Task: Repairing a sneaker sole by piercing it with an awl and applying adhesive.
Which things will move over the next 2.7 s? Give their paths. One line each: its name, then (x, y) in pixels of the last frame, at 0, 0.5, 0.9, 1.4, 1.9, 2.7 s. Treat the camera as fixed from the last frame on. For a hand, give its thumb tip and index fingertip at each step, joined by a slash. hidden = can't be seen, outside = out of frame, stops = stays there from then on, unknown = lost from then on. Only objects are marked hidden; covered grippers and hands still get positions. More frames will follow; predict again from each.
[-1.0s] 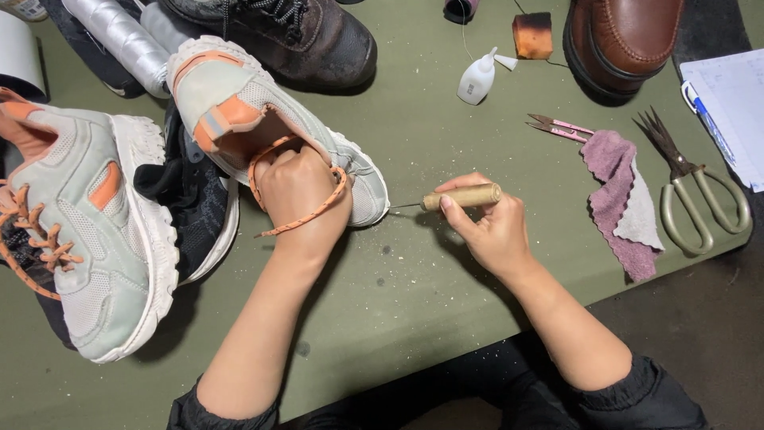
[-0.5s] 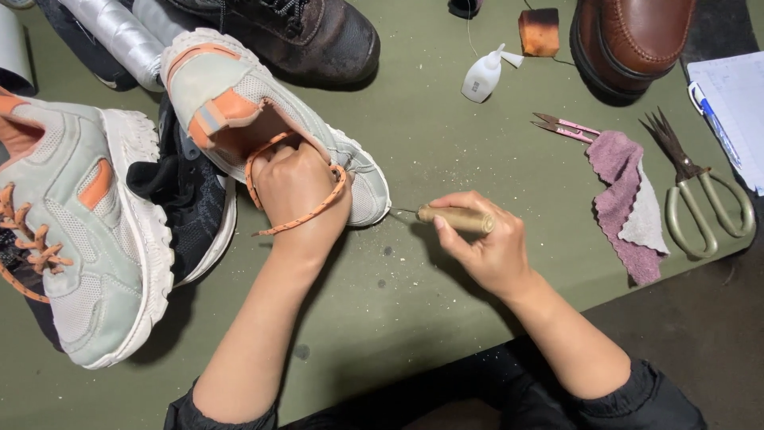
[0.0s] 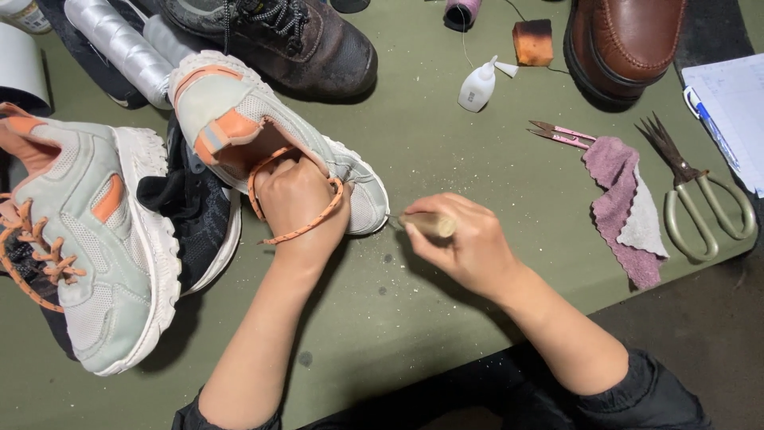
wooden-handled awl: (426, 223) (454, 227) (433, 234) (386, 290) (441, 190) (408, 210)
right hand: (406, 224)/(404, 216) (434, 228)/(431, 213) (414, 233)/(411, 226) (383, 288)/(377, 273) (423, 180)/(428, 172) (384, 224)/(393, 212)

